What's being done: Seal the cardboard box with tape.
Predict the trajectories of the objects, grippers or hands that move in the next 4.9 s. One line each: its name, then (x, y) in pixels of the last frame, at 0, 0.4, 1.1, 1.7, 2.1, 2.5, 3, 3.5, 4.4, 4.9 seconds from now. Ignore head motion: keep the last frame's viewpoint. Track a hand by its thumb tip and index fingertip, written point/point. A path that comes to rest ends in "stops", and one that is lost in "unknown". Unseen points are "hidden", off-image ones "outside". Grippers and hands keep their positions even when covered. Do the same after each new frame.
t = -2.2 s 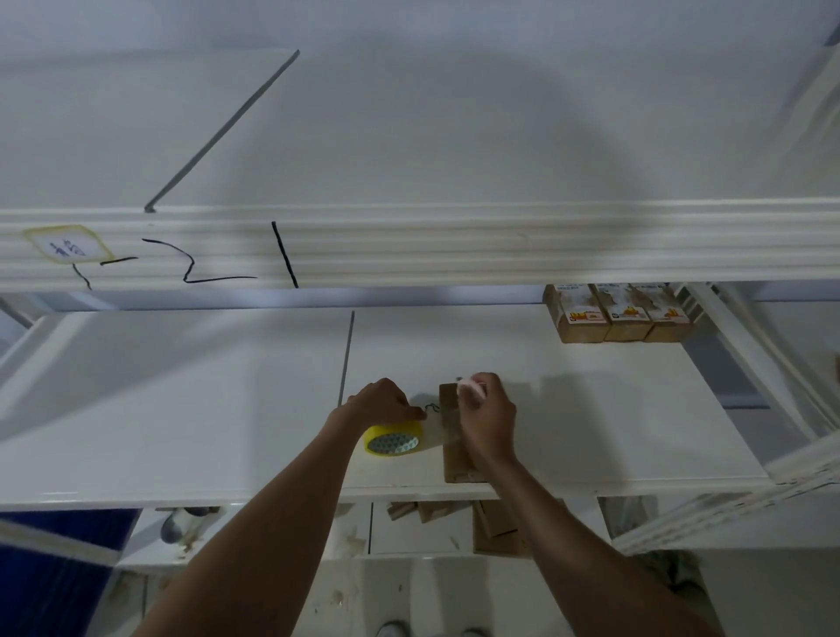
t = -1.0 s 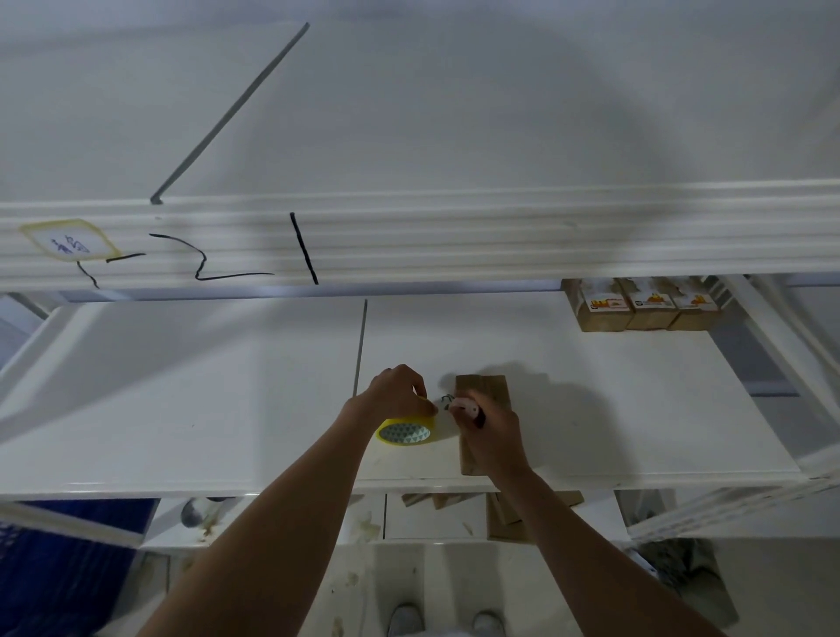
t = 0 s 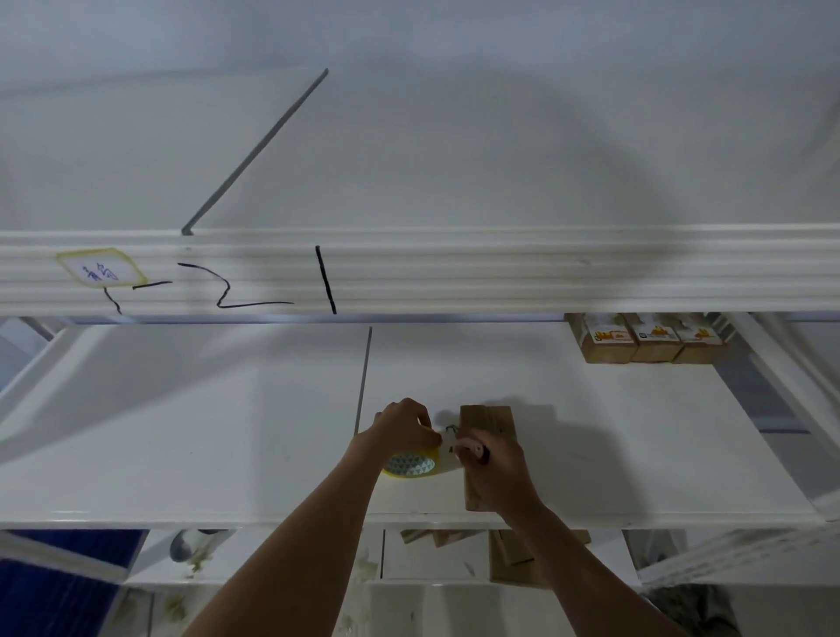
yellow tape roll: (411, 461) (414, 462) (411, 468) (414, 469) (414, 467) (416, 468) (412, 470) (402, 471) (394, 469) (385, 466)
small pink box cutter: (470, 447) (483, 442) (487, 438) (550, 422) (555, 449) stops
left hand: (437, 439)/(428, 433) (440, 435)/(442, 434) (445, 440)/(442, 438) (439, 433)/(442, 436) (443, 436)/(443, 438) (442, 437)/(441, 439) (437, 435)/(441, 438) (424, 438)/(432, 443) (403, 425)/(417, 431) (388, 418)/(401, 425)
right hand: (463, 444)/(458, 453) (473, 445)/(468, 442) (477, 438)/(475, 436) (543, 414)/(547, 417) (543, 443)/(560, 464) (448, 443)/(446, 428) (445, 444)/(458, 431) (451, 450)/(455, 442) (458, 443)/(447, 421) (419, 399)/(431, 407)

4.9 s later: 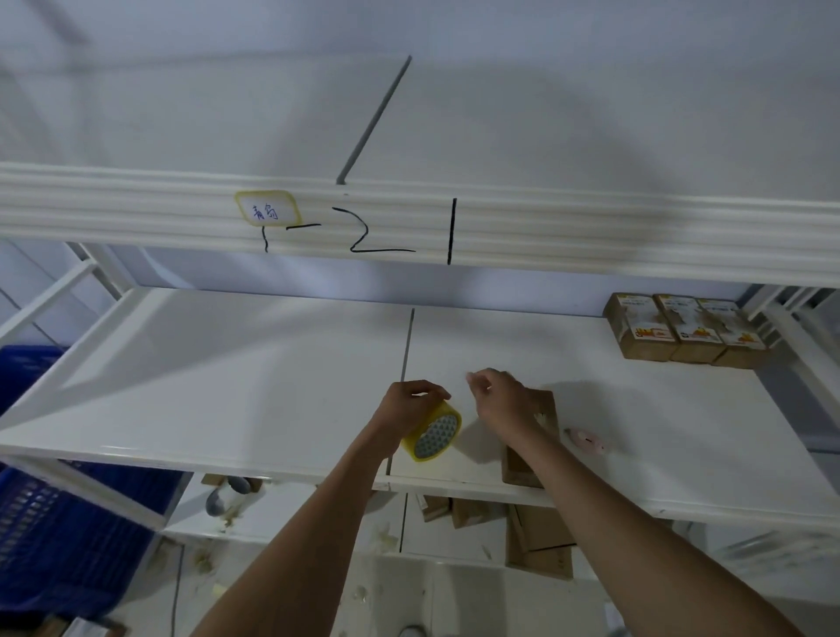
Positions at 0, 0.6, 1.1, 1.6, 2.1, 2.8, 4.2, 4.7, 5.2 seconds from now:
yellow tape roll: (432, 432) (428, 449) (453, 515) (407, 556) (395, 537) (393, 520) (411, 526) stops
left hand: (437, 389)/(449, 396) (431, 395)/(446, 401) (440, 470)/(437, 443) (422, 488)/(400, 486) (414, 478)/(403, 505) (408, 469)/(399, 491) (446, 419)/(429, 447) (496, 433)/(499, 435) (504, 435)/(505, 433)
right hand: (467, 374)/(475, 384) (450, 408)/(451, 404) (450, 437)/(452, 435) (425, 462)/(423, 465) (426, 454)/(421, 458) (426, 453)/(420, 447) (519, 405)/(534, 400) (529, 423)/(532, 441) (521, 419)/(549, 424)

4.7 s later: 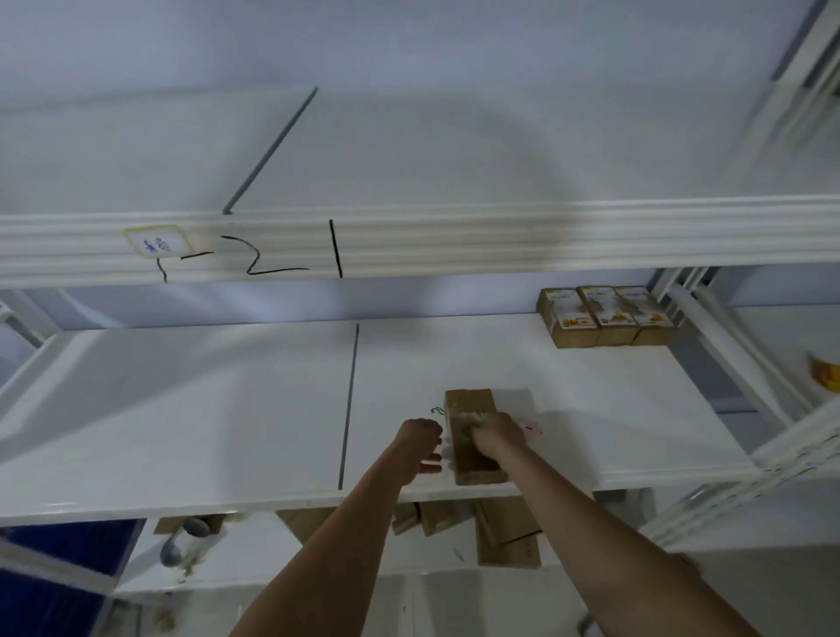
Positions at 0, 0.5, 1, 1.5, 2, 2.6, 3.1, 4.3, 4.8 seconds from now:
cardboard box with handwritten label: (474, 435) (471, 432) (452, 399) (441, 393) (429, 384) (446, 379) (419, 373) (429, 401) (430, 385)
left hand: (439, 432)/(444, 434) (447, 433)/(448, 431) (426, 397)/(443, 403) (399, 367)/(422, 384) (410, 351)/(418, 385) (405, 355)/(406, 351) (426, 360)/(417, 358) (419, 341)/(424, 359) (420, 341)/(424, 365)
right hand: (470, 418)/(476, 435) (460, 416)/(490, 417) (446, 382)/(467, 384) (443, 359)/(437, 382) (433, 342)/(436, 381) (444, 349)/(468, 365) (448, 343)/(454, 356) (425, 334)/(426, 343) (446, 327)/(437, 348)

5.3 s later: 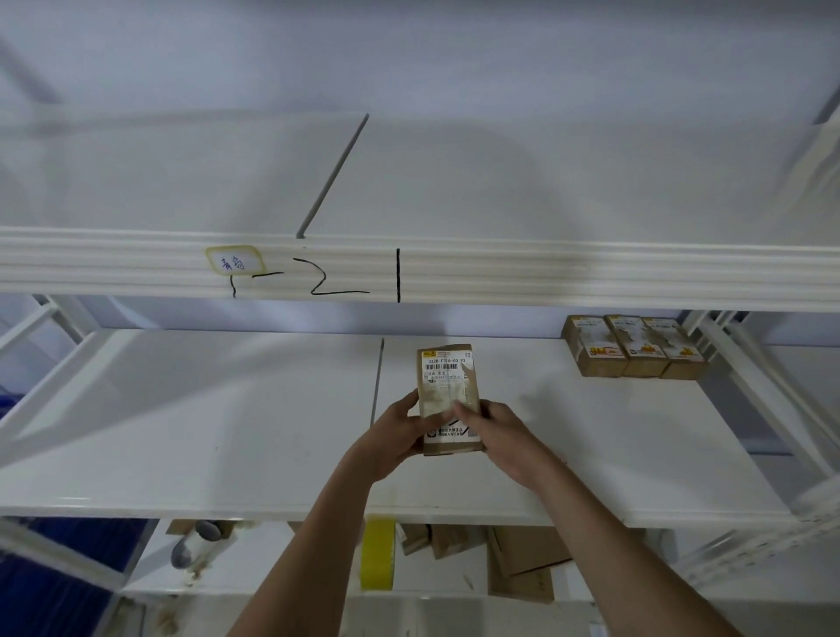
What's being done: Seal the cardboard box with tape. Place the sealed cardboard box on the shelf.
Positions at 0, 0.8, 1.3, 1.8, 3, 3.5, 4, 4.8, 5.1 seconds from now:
cardboard box with handwritten label: (449, 399) (380, 397) (279, 410) (198, 462) outside (26, 385) (36, 390) (42, 372) (51, 346)
left hand: (453, 417)/(450, 393) (371, 407)/(357, 381) (269, 417)/(250, 389) (184, 481)/(159, 454) outside (9, 394)/(12, 382) (31, 414)/(35, 394) (11, 414)/(45, 394) (28, 388)/(42, 358)
right hand: (448, 400)/(443, 402) (362, 419)/(402, 377) (282, 449)/(297, 386) (192, 530)/(205, 440) outside/(4, 417) (23, 413)/(34, 373) (22, 417)/(48, 394) (50, 422)/(70, 374) (62, 383)/(86, 348)

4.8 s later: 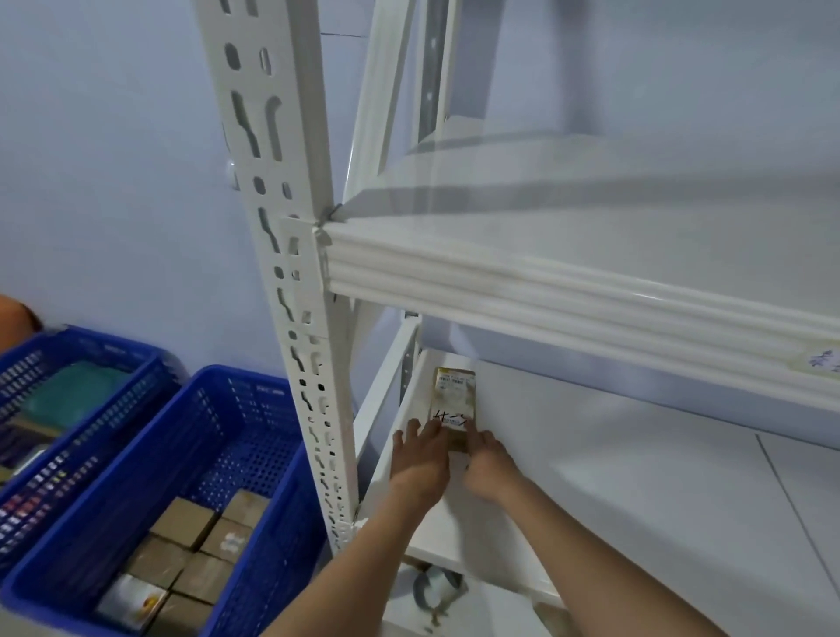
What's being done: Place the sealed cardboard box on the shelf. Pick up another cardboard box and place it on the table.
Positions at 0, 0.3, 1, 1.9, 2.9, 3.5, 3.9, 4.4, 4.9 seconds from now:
cardboard box with handwritten label: (453, 405) (443, 372) (433, 358) hidden hidden hidden hidden hidden (473, 368)
left hand: (436, 448)/(453, 429) (429, 415)/(433, 383) (462, 392)/(454, 358) outside outside outside outside outside outside
right hand: (466, 465)/(471, 411) (455, 417)/(461, 378) (496, 383)/(498, 366) outside outside outside outside outside outside

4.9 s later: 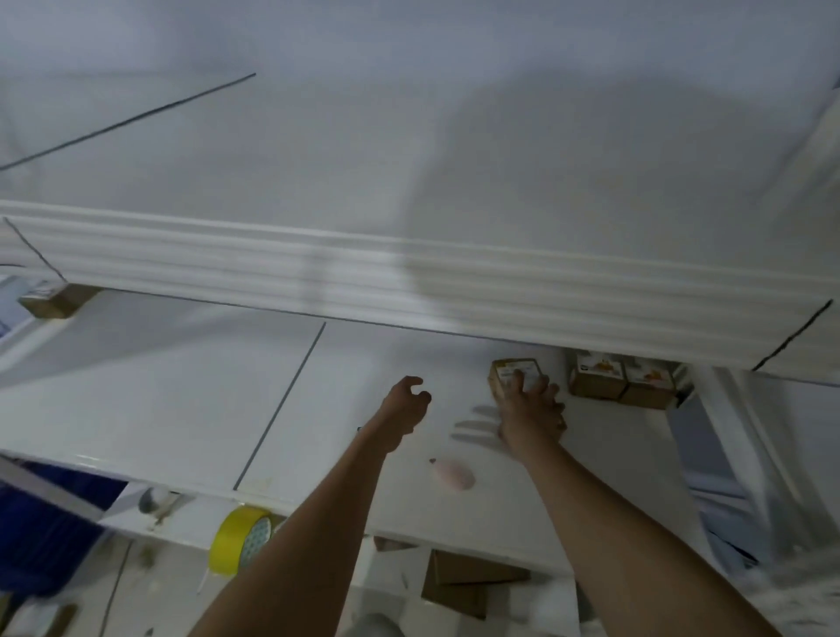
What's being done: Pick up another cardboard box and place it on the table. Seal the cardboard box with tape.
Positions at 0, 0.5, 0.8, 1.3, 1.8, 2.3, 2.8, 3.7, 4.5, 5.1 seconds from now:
yellow tape roll: (241, 540) (241, 540) (241, 540) (241, 540) (241, 540) (241, 540) (240, 547) (222, 574) (211, 617) (198, 625)
small pink box cutter: (453, 473) (453, 473) (453, 473) (453, 473) (453, 473) (448, 447) (281, 458) (270, 498) (262, 496) (228, 529)
cardboard box with printed label: (520, 387) (469, 367) (382, 403) (369, 450) stops
left hand: (425, 396)/(424, 382) (376, 393)/(383, 389) (363, 404)/(370, 418) (336, 462)/(346, 432) (313, 440)/(311, 428) (244, 471)/(200, 484) (244, 517)/(241, 518) (231, 537)/(239, 535) (219, 575)/(230, 574) (208, 578)/(212, 590)
right hand: (507, 421)/(518, 375) (438, 378)/(481, 359) (391, 396)/(379, 406) (382, 459)/(382, 462) (438, 453)/(447, 443) (444, 448)/(455, 458) (277, 455)/(274, 467) (266, 495)/(258, 508) (258, 493)/(255, 501) (219, 533)/(219, 546)

